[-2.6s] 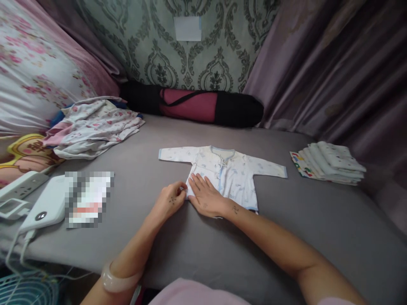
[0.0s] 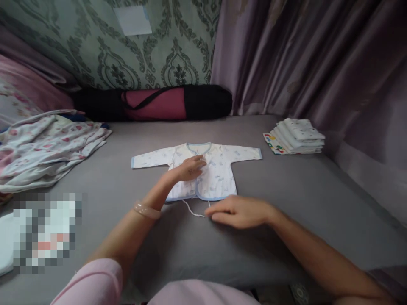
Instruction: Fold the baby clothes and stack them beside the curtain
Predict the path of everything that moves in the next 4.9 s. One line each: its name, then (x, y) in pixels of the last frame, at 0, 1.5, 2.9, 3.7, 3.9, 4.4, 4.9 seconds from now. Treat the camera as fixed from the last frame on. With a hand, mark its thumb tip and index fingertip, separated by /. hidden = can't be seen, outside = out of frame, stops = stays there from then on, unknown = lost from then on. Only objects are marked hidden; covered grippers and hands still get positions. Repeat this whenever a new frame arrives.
left hand: (201, 171)/(206, 164) (229, 160)/(223, 147) (197, 148)/(195, 144) (193, 153)/(196, 148) (193, 154)/(197, 150) (186, 151)/(186, 149) (139, 161)/(137, 162)
right hand: (215, 214)/(203, 211) (260, 134)/(260, 136) (220, 138)/(215, 138) (204, 155)/(205, 145) (204, 157)/(204, 146) (203, 158)/(203, 150) (203, 159)/(203, 150)

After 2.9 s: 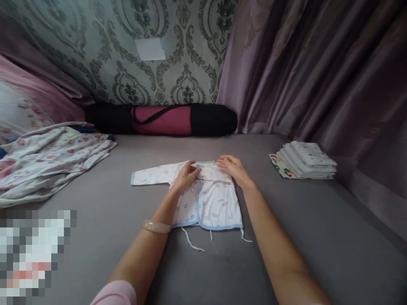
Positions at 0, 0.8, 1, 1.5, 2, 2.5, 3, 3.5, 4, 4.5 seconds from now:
left hand: (199, 168)/(198, 163) (195, 171)/(198, 167) (195, 173)/(199, 169) (188, 171)/(188, 167) (138, 177)/(136, 178) (141, 178)/(139, 177) (137, 164)/(133, 164) (157, 152)/(158, 153) (191, 154)/(190, 161) (175, 173)/(181, 163)
right hand: (224, 158)/(219, 158) (206, 175)/(207, 164) (206, 177)/(206, 165) (205, 178)/(205, 168) (204, 179)/(205, 169) (184, 172)/(183, 166) (171, 176)/(176, 165) (183, 162)/(180, 159) (209, 158)/(199, 169) (203, 170)/(202, 171)

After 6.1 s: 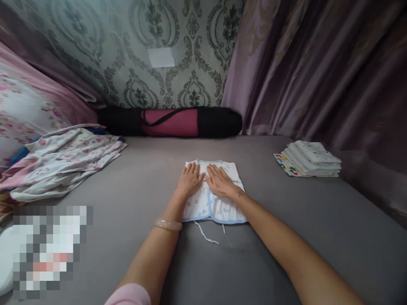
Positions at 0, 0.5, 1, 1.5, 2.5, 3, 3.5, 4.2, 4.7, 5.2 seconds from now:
left hand: (204, 174)/(199, 166) (204, 175)/(193, 165) (194, 177)/(191, 169) (190, 174)/(188, 167) (182, 168)/(184, 163) (194, 181)/(190, 168) (209, 198)/(204, 201) (205, 194)/(203, 194) (221, 206)/(220, 190) (210, 233)/(213, 218)
right hand: (206, 178)/(208, 167) (216, 177)/(218, 167) (223, 174)/(225, 165) (208, 173)/(207, 165) (182, 175)/(182, 164) (211, 189)/(210, 175) (207, 212)/(213, 192) (213, 251)/(211, 226) (234, 204)/(224, 193) (256, 231)/(246, 218)

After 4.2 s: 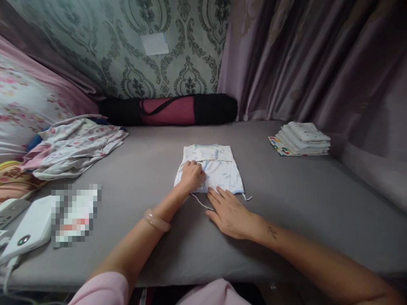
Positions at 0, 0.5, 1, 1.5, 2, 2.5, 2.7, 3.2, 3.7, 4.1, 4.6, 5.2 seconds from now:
white baby shirt with blue trim: (209, 169) (208, 169) (208, 169) (207, 170) (207, 169) (207, 166) (207, 164) (206, 153) (208, 151) (208, 155) (208, 154) (209, 152)
left hand: (201, 172)/(200, 173) (216, 181)/(216, 168) (204, 199)/(208, 189) (206, 199)/(209, 198) (171, 191)/(185, 187) (174, 186)/(184, 184) (175, 178)/(182, 174) (182, 159)/(185, 157) (186, 149)/(188, 148) (187, 145)/(186, 149) (186, 143)/(185, 148) (185, 155)/(191, 152)
right hand: (207, 213)/(206, 196) (227, 179)/(219, 171) (245, 198)/(237, 189) (237, 195)/(235, 201) (253, 189)/(238, 188) (243, 185)/(232, 181) (241, 175)/(232, 173) (237, 153)/(233, 150) (231, 145)/(228, 143) (230, 146)/(228, 148) (231, 144)/(230, 147) (240, 145)/(238, 150)

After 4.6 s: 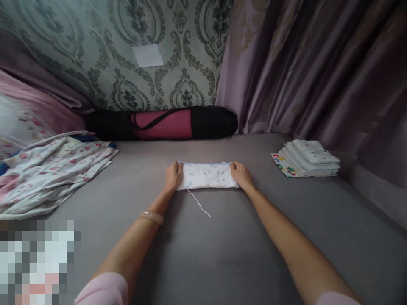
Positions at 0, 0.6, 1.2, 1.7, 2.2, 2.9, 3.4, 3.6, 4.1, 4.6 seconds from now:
left hand: (182, 164)/(182, 169) (181, 182)/(188, 177) (188, 186)/(191, 189) (197, 171)/(200, 165) (204, 177)/(201, 168) (197, 179)/(196, 169) (193, 181)/(193, 169) (193, 179)/(191, 169) (189, 180)/(187, 172) (188, 179)/(187, 172)
right hand: (232, 165)/(230, 166) (241, 166)/(239, 171) (246, 171)/(244, 175) (224, 171)/(219, 169) (206, 180)/(204, 170) (221, 173)/(221, 164) (222, 172)/(226, 163) (221, 169)/(223, 159) (218, 176)/(219, 166) (204, 176)/(201, 168)

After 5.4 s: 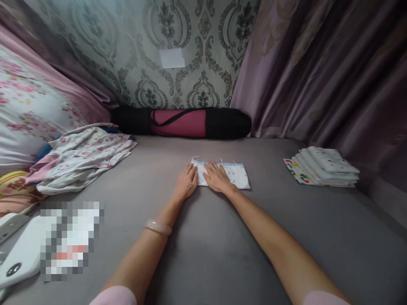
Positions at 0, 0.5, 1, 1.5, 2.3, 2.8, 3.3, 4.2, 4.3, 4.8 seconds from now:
white baby shirt with blue trim: (219, 175) (219, 175) (219, 176) (218, 175) (217, 175) (218, 175) (218, 173) (206, 173) (203, 173) (201, 172)
left hand: (197, 174)/(197, 168) (193, 173)/(195, 166) (188, 168)/(190, 163) (187, 168)/(189, 164) (192, 171)/(192, 167) (198, 173)/(199, 166) (217, 175)/(217, 169) (204, 176)/(207, 171) (192, 170)/(195, 172) (185, 167)/(191, 175)
right hand: (204, 172)/(204, 165) (203, 174)/(204, 166) (190, 171)/(191, 162) (189, 173)/(191, 164) (248, 172)/(249, 172) (241, 174)/(244, 178) (240, 173)/(241, 175) (200, 166)/(201, 168) (195, 169)/(197, 171) (189, 171)/(192, 172)

